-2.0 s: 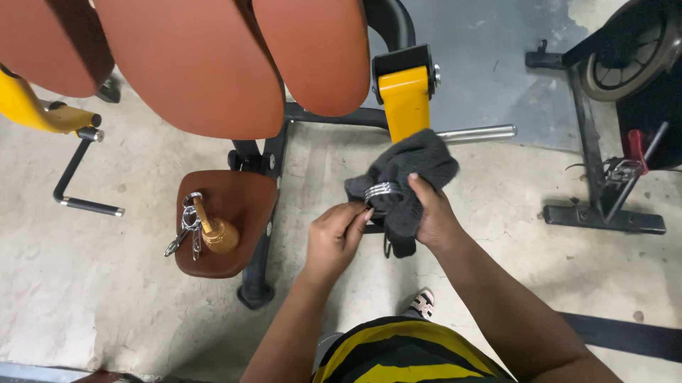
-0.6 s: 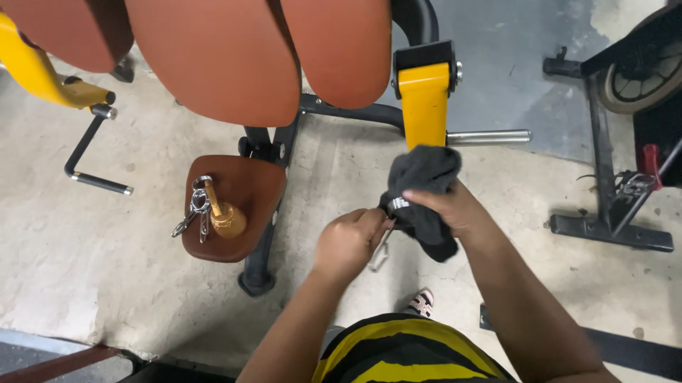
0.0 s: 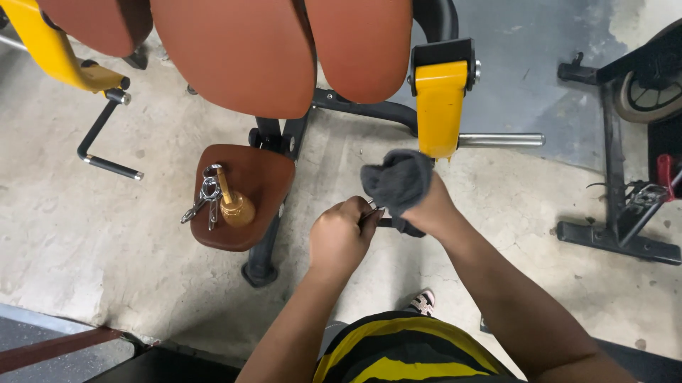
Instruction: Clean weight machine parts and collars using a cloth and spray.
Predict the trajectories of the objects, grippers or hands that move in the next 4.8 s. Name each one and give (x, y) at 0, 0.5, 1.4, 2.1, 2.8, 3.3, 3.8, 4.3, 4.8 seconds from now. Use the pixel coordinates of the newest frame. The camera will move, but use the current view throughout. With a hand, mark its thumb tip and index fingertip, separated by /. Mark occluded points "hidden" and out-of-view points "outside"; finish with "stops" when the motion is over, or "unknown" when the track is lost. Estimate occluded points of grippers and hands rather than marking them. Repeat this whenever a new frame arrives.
dark gray cloth: (399, 183) (427, 170) (367, 181) (368, 214) (384, 190) (405, 201) (503, 168) (513, 180) (466, 172)
chrome spring collar: (374, 206) (351, 170) (317, 169) (303, 222) (286, 195) (373, 189) (517, 163) (484, 157) (424, 157)
left hand: (379, 213)/(364, 216) (350, 195)/(354, 199) (359, 199)/(304, 157) (295, 183)/(300, 210) (252, 169)/(264, 187) (335, 165)/(341, 189) (490, 183)/(469, 160) (452, 163)/(449, 167) (404, 176)/(405, 174)
right hand: (380, 196)/(387, 169) (418, 173)/(415, 163) (349, 204)/(343, 184) (355, 236)/(346, 220) (403, 160)/(386, 154) (375, 210)/(376, 192) (482, 170)/(478, 164) (494, 182)/(492, 164) (476, 167)/(459, 164)

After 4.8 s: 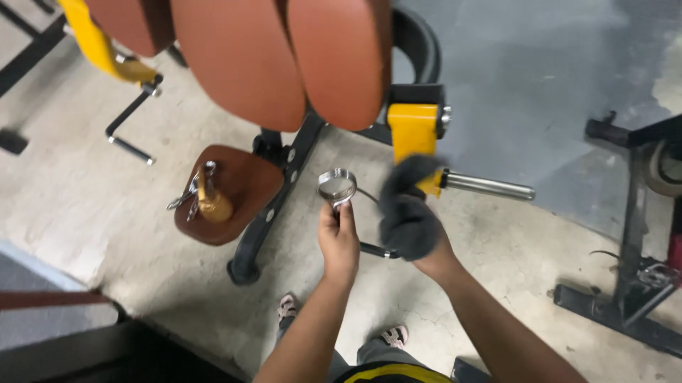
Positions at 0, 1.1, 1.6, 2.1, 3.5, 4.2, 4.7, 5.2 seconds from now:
dark gray cloth: (408, 211) (262, 181) (310, 173) (402, 251) (426, 263) (417, 268) (410, 270) (355, 217)
chrome spring collar: (338, 187) (226, 170) (223, 163) stops
chrome spring collar: hidden (402, 184) (402, 184) (402, 184) (403, 222) (367, 230) (328, 218) (332, 191)
left hand: (346, 203)/(350, 201) (190, 195)/(189, 186) (203, 184)/(203, 176) (346, 217)/(352, 204) (405, 239)/(387, 204) (358, 248)/(369, 213) (324, 235)/(325, 203) (344, 207)/(332, 183)
right hand: (417, 207)/(405, 202) (261, 183)/(263, 175) (303, 178)/(309, 169) (408, 243)/(407, 246) (432, 263)/(429, 270) (421, 269)/(419, 272) (416, 271)/(417, 272) (347, 247)/(350, 226)

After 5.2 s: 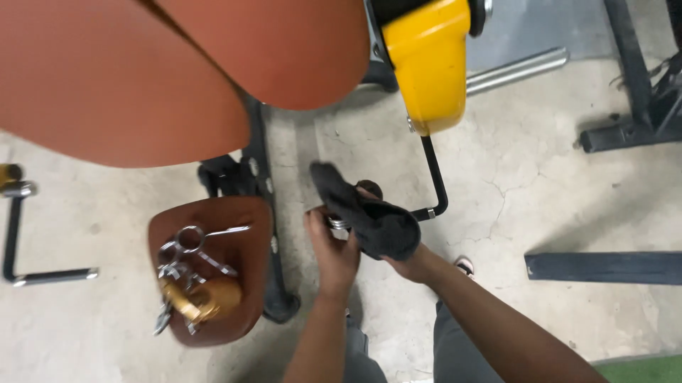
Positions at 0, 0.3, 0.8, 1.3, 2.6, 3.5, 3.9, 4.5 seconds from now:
dark gray cloth: (371, 218) (358, 263) (395, 240) (381, 247) (393, 220) (379, 218) (386, 244) (353, 256)
chrome spring collar: (339, 222) (305, 296) (331, 259) (294, 240) (340, 257) (342, 273) (338, 253) (291, 357)
left hand: (358, 222)/(328, 206) (338, 287)/(313, 268) (333, 296)/(332, 304) (309, 263)/(313, 277) (339, 274)/(352, 275) (337, 291)/(352, 302) (332, 277)/(342, 270) (316, 313)/(282, 307)
right hand: (382, 258)/(372, 233) (355, 289)/(342, 264) (400, 217)/(378, 218) (372, 257)/(357, 236) (392, 204)/(381, 184) (371, 202)/(353, 186) (381, 199)/(352, 195) (340, 276)/(328, 249)

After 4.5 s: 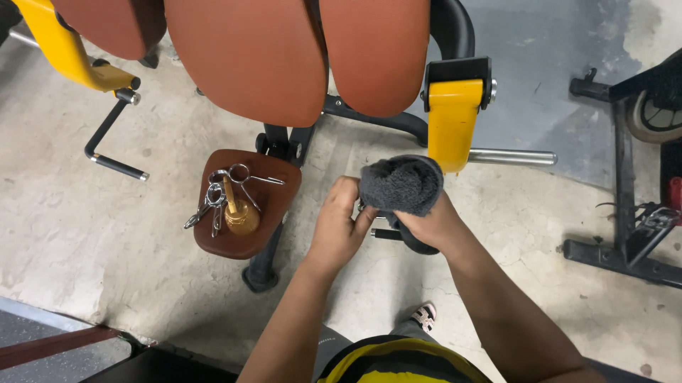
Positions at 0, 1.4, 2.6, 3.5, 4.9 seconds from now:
dark gray cloth: (403, 191) (395, 216) (393, 184) (394, 230) (326, 190)
chrome spring collar: (368, 210) (338, 196) (300, 173) (356, 189) (260, 189)
left hand: (376, 208)/(364, 192) (330, 185)/(325, 189) (326, 193)/(323, 165) (356, 218)/(358, 210) (263, 218)/(258, 214)
right hand: (390, 200)/(390, 183) (383, 215)/(374, 203) (397, 183)/(389, 181) (386, 205)/(384, 195) (326, 152)/(312, 156)

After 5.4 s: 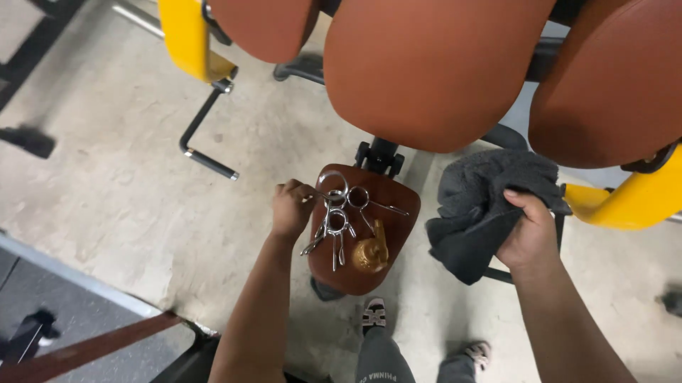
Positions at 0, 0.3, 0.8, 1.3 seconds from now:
dark gray cloth: (488, 207) (491, 221) (480, 226) (483, 223)
chrome spring collar: (330, 187) (359, 192) (361, 191) (360, 186)
left hand: (313, 198)/(315, 193) (348, 199)/(349, 194) (351, 202)/(352, 197) (350, 195)/(352, 182)
right hand: (511, 192)/(492, 172) (504, 207)/(493, 198) (489, 210)/(480, 203) (497, 212)/(487, 206)

